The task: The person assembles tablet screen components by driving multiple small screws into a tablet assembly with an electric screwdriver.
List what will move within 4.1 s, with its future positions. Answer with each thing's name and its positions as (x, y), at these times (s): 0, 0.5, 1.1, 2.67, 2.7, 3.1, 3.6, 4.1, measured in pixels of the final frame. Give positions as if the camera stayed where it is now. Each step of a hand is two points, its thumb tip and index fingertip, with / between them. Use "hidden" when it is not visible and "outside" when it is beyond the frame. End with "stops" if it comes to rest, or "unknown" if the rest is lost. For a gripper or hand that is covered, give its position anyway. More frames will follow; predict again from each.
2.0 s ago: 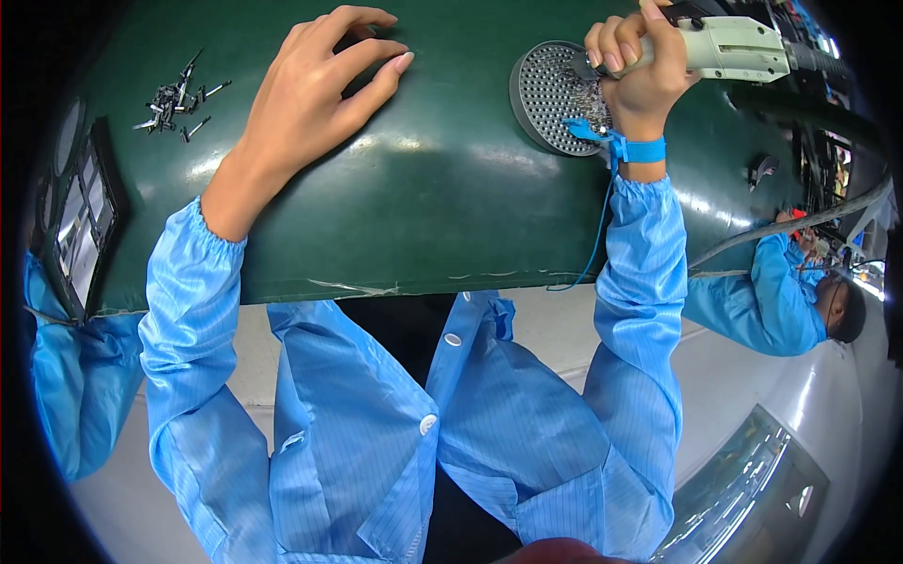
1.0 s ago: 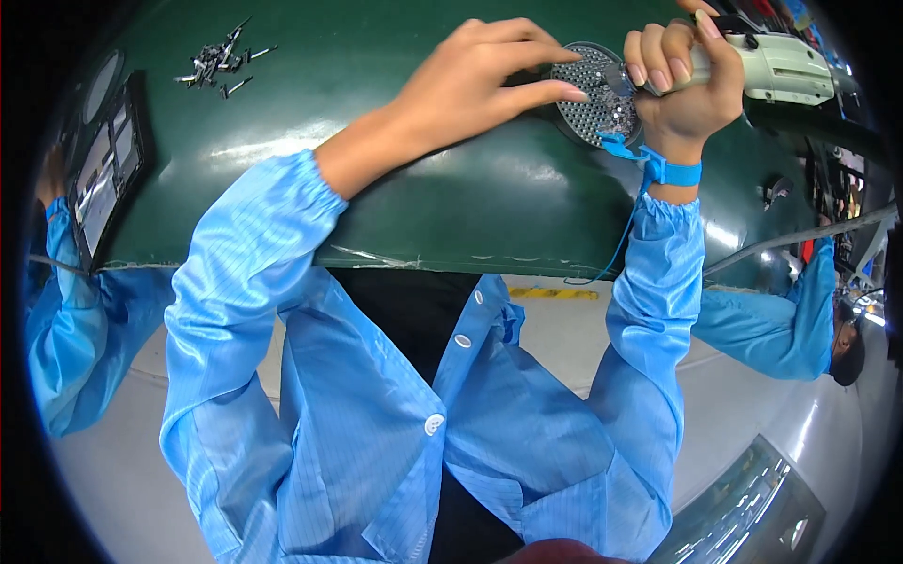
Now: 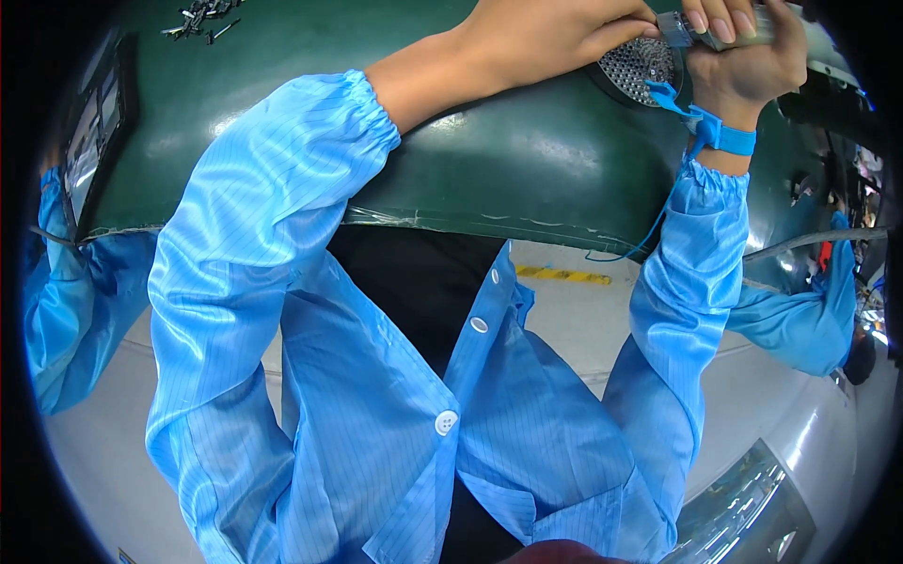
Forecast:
pale green electric screwdriver: (783, 28) (787, 39) (756, 47) (715, 46) (715, 46) (718, 47) (784, 51) (788, 37)
left hand: (650, 36)/(636, 25) (634, 25)/(633, 19) (626, 25)/(623, 16) (619, 60)/(631, 27) (620, 60)/(633, 28) (613, 59)/(630, 26) (617, 62)/(630, 28) (606, 58)/(618, 30)

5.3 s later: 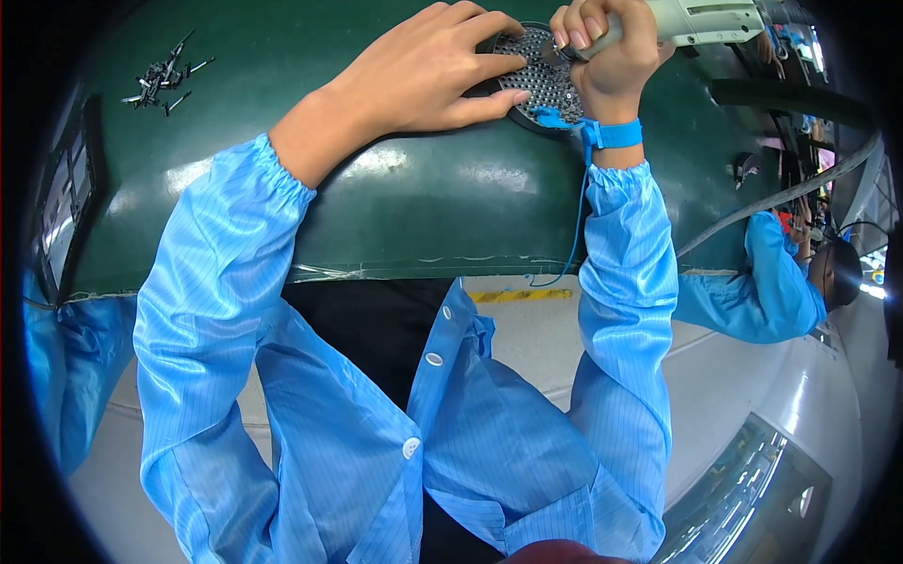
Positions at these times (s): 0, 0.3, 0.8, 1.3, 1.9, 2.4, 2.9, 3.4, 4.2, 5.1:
pale green electric screwdriver: (677, 20) (675, 21) (660, 10) (670, 16) (647, 5) (681, 14) (705, 44) (696, 33) (702, 37) (681, 51)
black and silver tablet assembly: hidden hidden hidden hidden outside outside (349, 133) stops
small black and silver strip part: hidden hidden hidden hidden hidden hidden (166, 112) (172, 103) outside hidden
left hand: (525, 102)/(533, 55) (518, 101)/(517, 61) (528, 104)/(537, 56) (518, 37)/(506, 31) outside unknown
right hand: outside outside outside outside outside outside (653, 6)/outside outside outside (635, 22)/outside

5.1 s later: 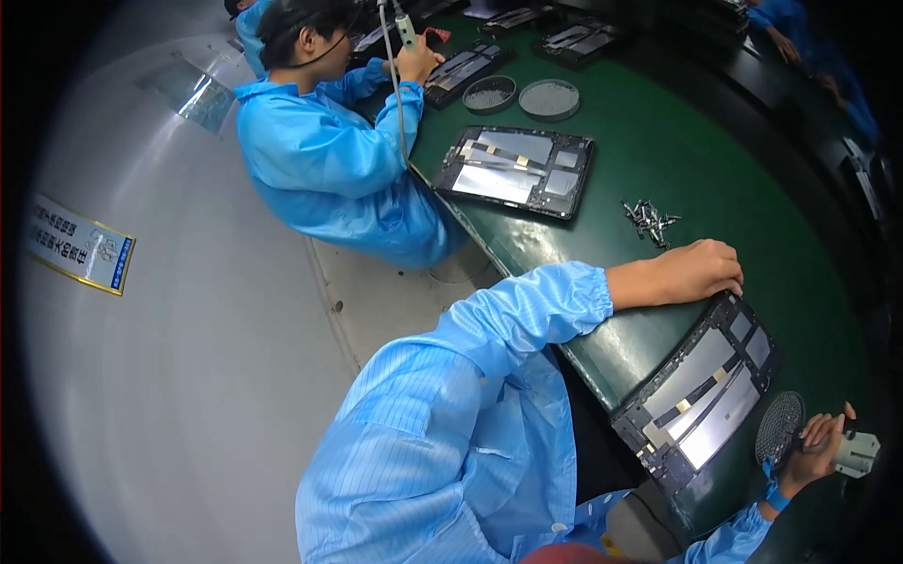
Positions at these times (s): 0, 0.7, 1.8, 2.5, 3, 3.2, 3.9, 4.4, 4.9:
pale green electric screwdriver: (847, 451) (858, 375) (812, 290) (796, 268) (797, 268) (791, 267) (866, 378) (863, 428) (862, 428)
black and silver tablet assembly: (701, 392) (697, 411) (681, 392) (678, 387) (678, 387) (678, 387) (767, 285) (810, 211) (751, 150)
left hand: (741, 295)/(738, 287) (730, 316)/(730, 309) (723, 304)/(726, 304) (722, 303)/(726, 305) (724, 302)/(729, 305) (717, 295)/(718, 288) (724, 321)/(745, 276) (796, 247)/(801, 226) (779, 404)/(779, 397)
right hand: (841, 421)/(849, 398) (840, 344)/(839, 322) (791, 265)/(768, 247) (773, 237)/(761, 273) (774, 236)/(761, 267) (771, 240)/(760, 256) (850, 340)/(850, 327) (851, 393)/(855, 380) (847, 388)/(851, 365)

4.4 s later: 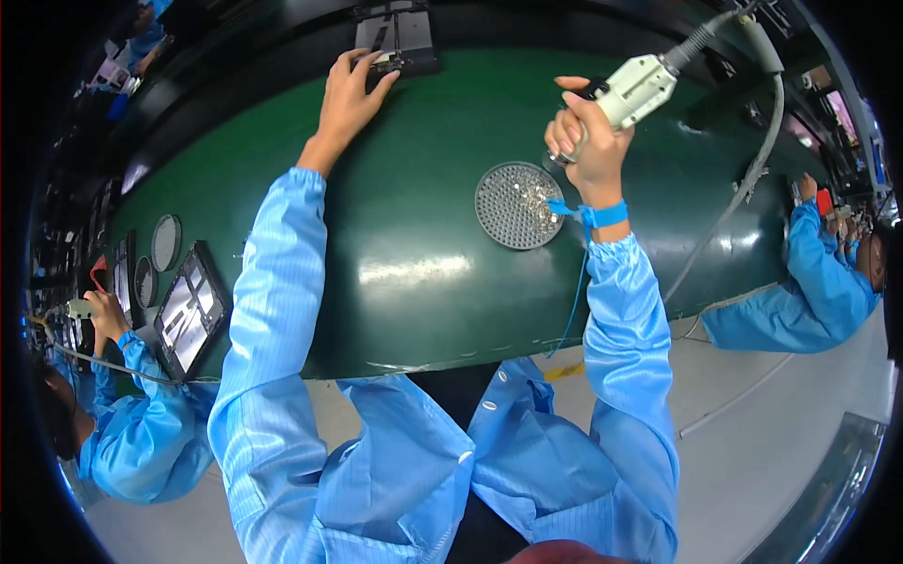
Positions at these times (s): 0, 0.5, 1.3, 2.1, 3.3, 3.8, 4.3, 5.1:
pale green electric screwdriver: (625, 99) (607, 110) (657, 112) (619, 136) (604, 121) (666, 113) stops
black and silver tablet assembly: (395, 34) (305, 65) (305, 65) (305, 65) (305, 65) (305, 65) (305, 65) hidden
small clear parts bag with white label: hidden hidden hidden hidden hidden (335, 149) (403, 213) (406, 213)
left hand: (397, 77)/(386, 59) (502, 199)/(499, 192) (417, 261)/(413, 254) (424, 197)/(419, 206) unknown
right hand: (570, 96)/(561, 83) (538, 110)/(516, 91) (620, 92)/(581, 54) (548, 142)/(535, 115) (546, 123)/(560, 90) (452, 222)/(457, 181) (433, 204)/(427, 212) (414, 208)/(415, 233)

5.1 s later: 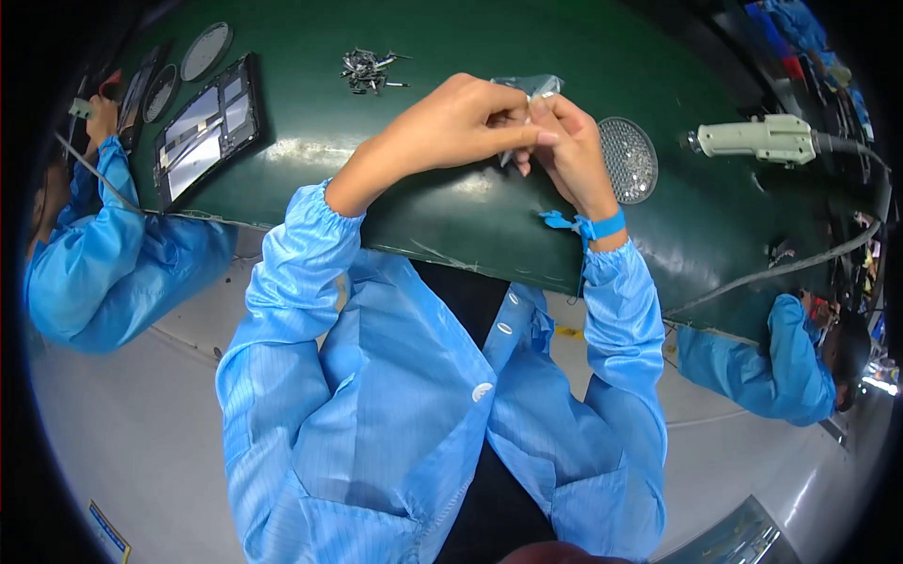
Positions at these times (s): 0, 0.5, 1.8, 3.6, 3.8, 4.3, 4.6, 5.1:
small clear parts bag with white label: (528, 102) (501, 133) (433, 161) (345, 75) (349, 67) (337, 59) (325, 61) (316, 54)
left hand: (551, 142)/(521, 139) (549, 109)/(554, 144) (476, 198)/(455, 118) (294, 63)/(349, 17) (299, 47)/(309, 10) (288, 41)/(301, 35) (260, 55)/(272, 43) (327, 52)/(287, 53)
right hand: (536, 102)/(521, 124) (566, 110)/(557, 139) (514, 160)/(469, 133) (477, 41)/(461, 42) (529, 38)/(505, 53) (476, 70)/(470, 97) (476, 73)/(470, 96) (469, 73)/(465, 96)

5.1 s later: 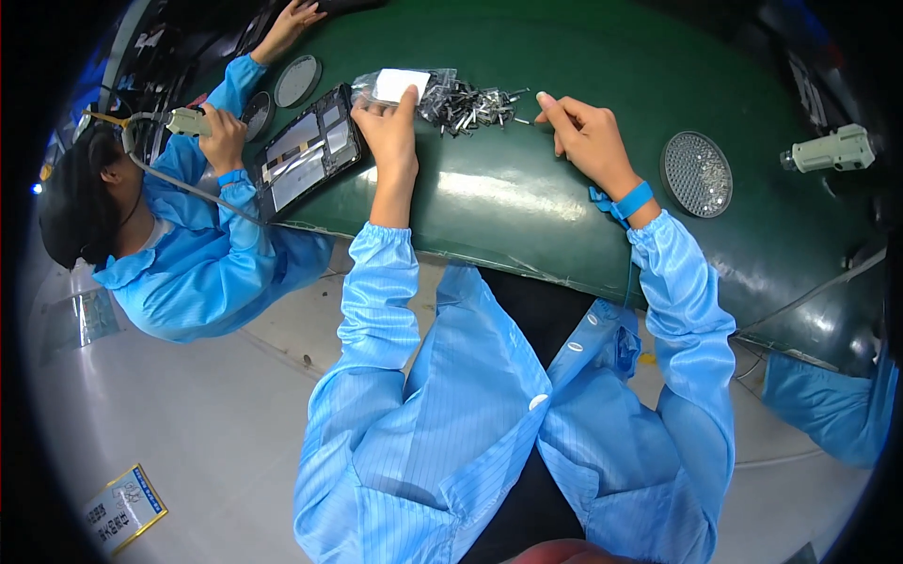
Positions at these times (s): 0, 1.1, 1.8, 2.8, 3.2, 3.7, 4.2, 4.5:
large clear zip bag of parts: hidden hidden hidden outside (605, 22) (570, 49) (566, 45) (560, 46)
left hand: (413, 89)/(375, 89) (632, 163)/(640, 87) unknown
right hand: (544, 103)/(545, 125) (632, 87)/(569, 58) (553, 106)/(517, 93) (710, 83)/(671, 28) (677, 69)/(655, 46) (594, 89)/(602, 65) (618, 109)/(630, 70) (615, 123)/(627, 85)

